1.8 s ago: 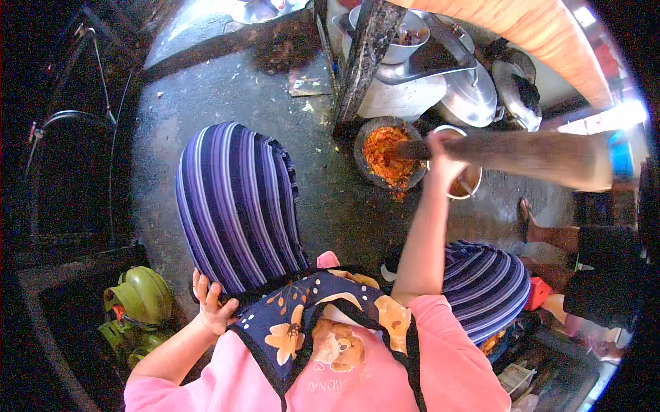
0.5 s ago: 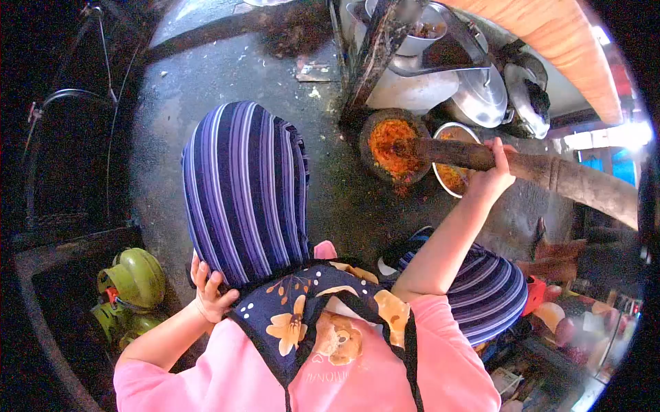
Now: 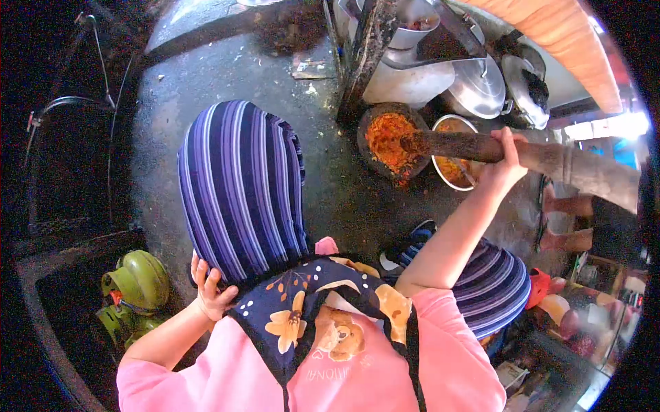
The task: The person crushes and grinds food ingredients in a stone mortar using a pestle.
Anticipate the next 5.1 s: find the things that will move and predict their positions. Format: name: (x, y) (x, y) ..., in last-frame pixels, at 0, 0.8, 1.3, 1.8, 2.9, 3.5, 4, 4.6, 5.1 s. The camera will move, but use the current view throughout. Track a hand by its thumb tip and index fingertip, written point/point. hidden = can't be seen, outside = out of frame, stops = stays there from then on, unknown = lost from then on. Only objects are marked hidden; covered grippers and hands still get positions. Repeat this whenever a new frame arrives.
long wooden pestle: (528, 157) (490, 162) (492, 155) (488, 143) (519, 152) (510, 159) (502, 147) (491, 161) (484, 170)
left hand: (239, 304)/(237, 287) (236, 300)/(239, 293) (237, 299)/(240, 292) (237, 300)/(242, 293) (370, 411)/(423, 402) (331, 369)/(358, 369) (439, 392)/(460, 348) (424, 331)/(458, 291) (344, 133)/(349, 113)
right hand: (496, 129)/(499, 135) (442, 136)/(453, 139) (435, 133)/(457, 130) (417, 133)/(432, 130) (462, 121)/(477, 122) (453, 126)/(467, 130) (440, 127)/(457, 128) (428, 133)/(445, 133) (429, 134)/(441, 134)

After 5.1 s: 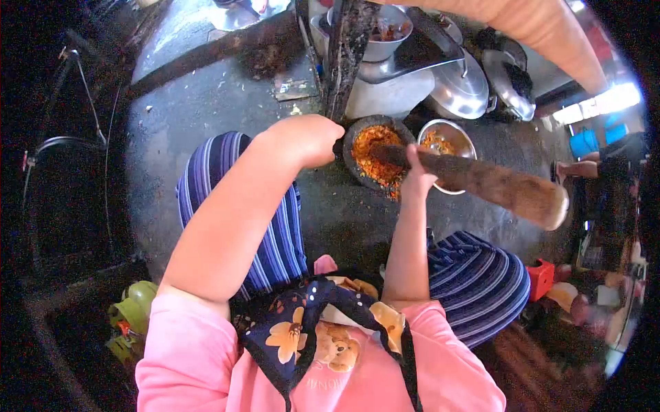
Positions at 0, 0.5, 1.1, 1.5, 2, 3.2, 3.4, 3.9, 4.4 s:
long wooden pestle: (470, 175) (474, 175) (506, 169) (481, 175) (482, 176) (515, 141) (468, 156) (468, 167) (471, 174)
right hand: (412, 146)/(423, 144) (425, 144)/(437, 143) (464, 140)/(467, 142) (435, 147)/(450, 146) (440, 150)/(457, 147) (453, 127)/(464, 127) (400, 150)/(417, 144) (405, 145)/(427, 139) (410, 143)/(421, 143)

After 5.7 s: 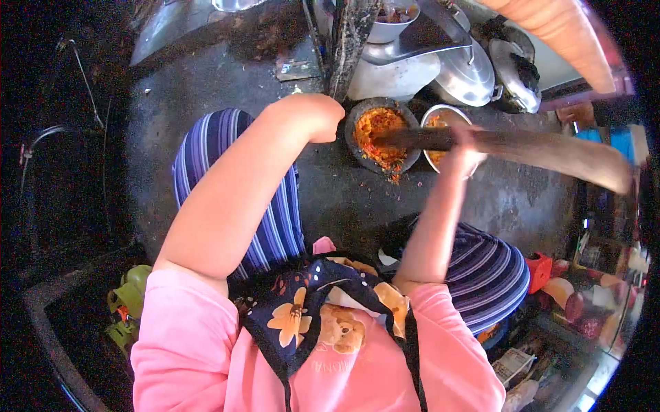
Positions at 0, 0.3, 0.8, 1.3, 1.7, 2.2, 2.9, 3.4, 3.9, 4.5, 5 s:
long wooden pestle: (505, 145) (507, 147) (506, 146) (511, 147) (489, 143) (502, 143) (498, 154) (487, 156) (475, 139) (473, 160) (468, 153)
right hand: (455, 125)/(466, 127) (458, 122)/(469, 122) (464, 121)/(470, 124) (464, 121)/(473, 125) (422, 125)/(439, 123) (434, 120)/(449, 119) (438, 126)/(455, 125) (440, 129)/(453, 126) (428, 124)/(440, 123) (415, 136)/(433, 131) (402, 134)/(416, 130)

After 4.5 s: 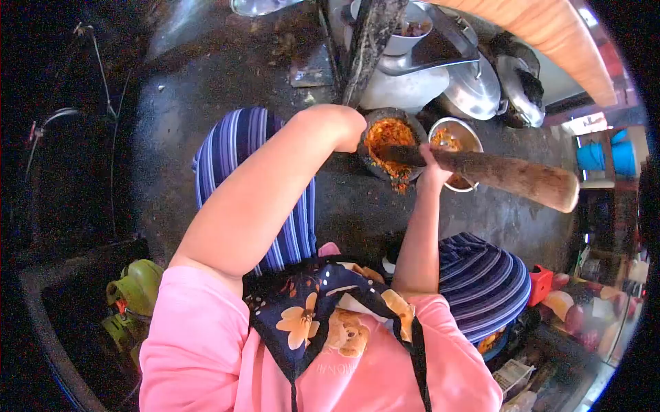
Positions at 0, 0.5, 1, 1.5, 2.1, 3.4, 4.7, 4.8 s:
long wooden pestle: (478, 169) (474, 162) (474, 152) (497, 157) (509, 142) (483, 170) (500, 138) (479, 152)
left hand: (349, 150)/(352, 133) (351, 152)/(356, 136) (375, 276)/(398, 254) (399, 282)/(432, 254) (288, 195)/(296, 131) (291, 130)/(272, 120) (296, 129)/(280, 116) (298, 131)/(282, 118)
right hand: (424, 145)/(441, 141) (412, 143)/(426, 139) (415, 136)/(431, 133) (418, 133)/(435, 132) (446, 120)/(458, 123) (436, 143)/(448, 143) (439, 131)/(452, 132) (415, 139)/(427, 139)

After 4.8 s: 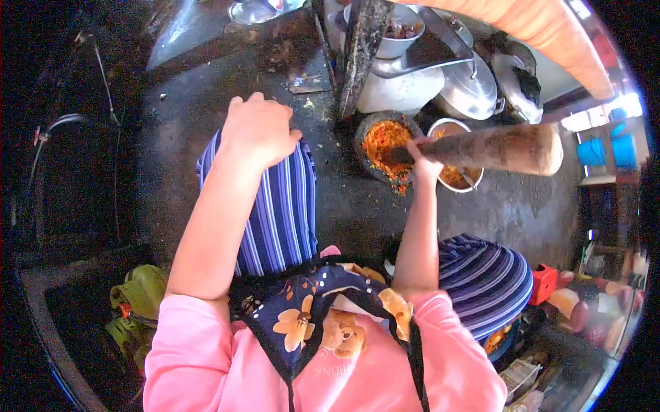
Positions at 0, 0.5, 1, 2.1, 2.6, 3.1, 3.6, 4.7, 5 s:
long wooden pestle: (474, 149) (471, 163) (473, 172) (496, 161) (501, 159) (506, 146) (488, 138) (520, 141) (515, 152)
left hand: (293, 134)/(278, 122) (294, 133)/(281, 121) (294, 135)/(283, 121) (297, 135)/(286, 118) (295, 134)/(284, 117) (366, 250)/(397, 218) (445, 328)/(455, 244) (342, 186)/(386, 139) (311, 127)/(315, 104)
right hand: (411, 139)/(423, 139) (421, 137)/(428, 138) (424, 145)/(435, 144) (454, 137)/(464, 138) (461, 134)/(471, 136) (448, 130)/(462, 130) (439, 125)/(451, 121) (460, 116)/(469, 117) (463, 126)/(474, 128)

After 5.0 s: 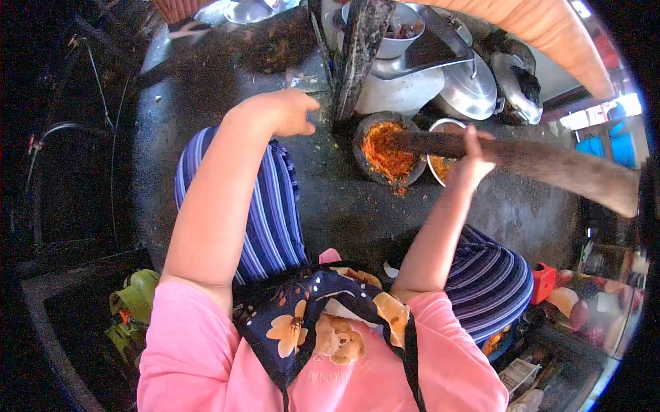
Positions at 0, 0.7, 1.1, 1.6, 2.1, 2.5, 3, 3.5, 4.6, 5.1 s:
long wooden pestle: (518, 157) (481, 155) (519, 141) (518, 144) (516, 145) (518, 147) (523, 154) (521, 158) (495, 145) (476, 157)
left hand: (308, 132)/(312, 108) (322, 136)/(327, 113) (321, 140)/(325, 118) (321, 139)/(325, 117) (318, 143)/(321, 123) (322, 144)/(325, 123) (326, 145)/(330, 123) (330, 145)/(334, 123) (375, 192)/(395, 157) (493, 351)/(537, 309)
right hand: (465, 130)/(477, 131) (443, 143)/(455, 143) (466, 122)/(478, 124) (453, 126)/(468, 126) (452, 121)/(461, 124) (460, 122)/(471, 123) (474, 126)/(481, 129) (485, 132)/(489, 134) (431, 136)/(443, 135) (416, 140)/(433, 136)

